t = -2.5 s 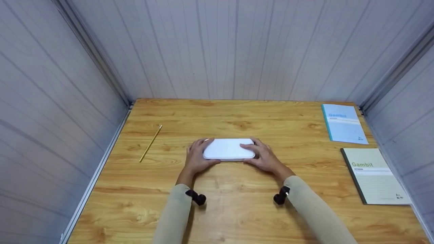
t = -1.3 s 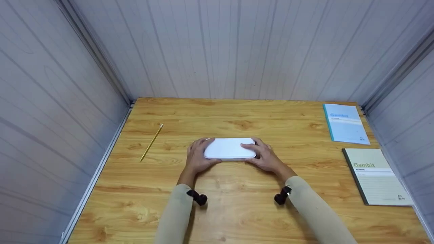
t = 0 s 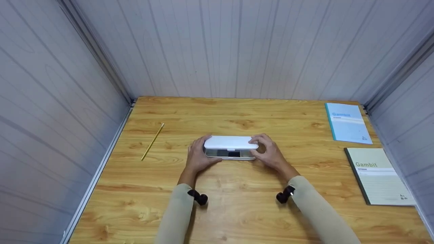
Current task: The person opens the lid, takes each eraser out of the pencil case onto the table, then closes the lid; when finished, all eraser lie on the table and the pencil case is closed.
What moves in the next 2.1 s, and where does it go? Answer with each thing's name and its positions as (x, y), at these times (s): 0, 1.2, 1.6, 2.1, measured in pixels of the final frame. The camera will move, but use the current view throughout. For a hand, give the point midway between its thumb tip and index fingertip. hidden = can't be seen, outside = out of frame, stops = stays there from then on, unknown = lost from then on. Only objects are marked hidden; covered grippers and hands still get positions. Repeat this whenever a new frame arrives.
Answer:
right hand: (247, 146) (248, 132) (248, 127) (248, 122)

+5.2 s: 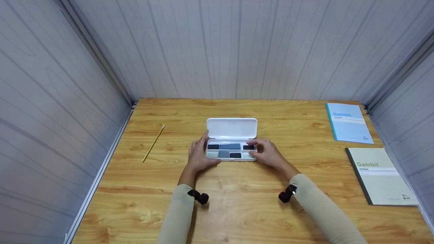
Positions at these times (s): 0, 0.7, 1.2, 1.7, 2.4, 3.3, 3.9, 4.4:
black eraser: (249, 147) (249, 147) (251, 147) (251, 144) (255, 142) (289, 137) (307, 139) (307, 140)
right hand: (246, 147) (242, 146) (243, 147) (248, 144) (253, 141) (287, 135) (305, 137) (305, 137)

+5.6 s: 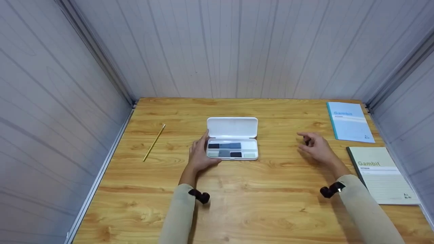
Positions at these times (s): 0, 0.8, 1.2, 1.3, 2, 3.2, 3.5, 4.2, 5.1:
blue-grey eraser: (236, 145) (236, 145) (236, 145) (236, 145) (236, 145) (235, 146) (235, 146) (239, 142) (242, 138)
right hand: (295, 139) (263, 143) (245, 142) (242, 143) (234, 144) (229, 146) (229, 146) (237, 141) (239, 138)

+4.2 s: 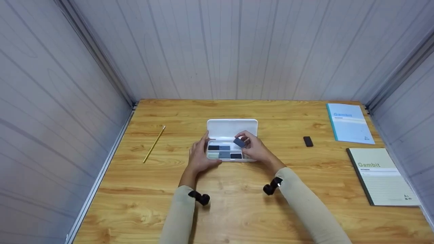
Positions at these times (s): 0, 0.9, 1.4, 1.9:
blue-grey eraser: (239, 143) (242, 139) (250, 140) (268, 137)
right hand: (237, 143) (239, 140) (249, 139) (266, 136)

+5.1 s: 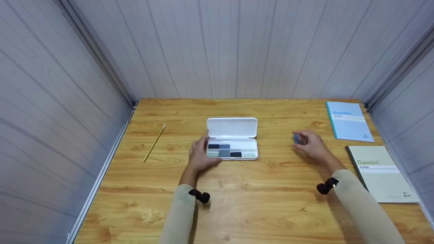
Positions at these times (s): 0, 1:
right hand: (290, 138) (252, 144)

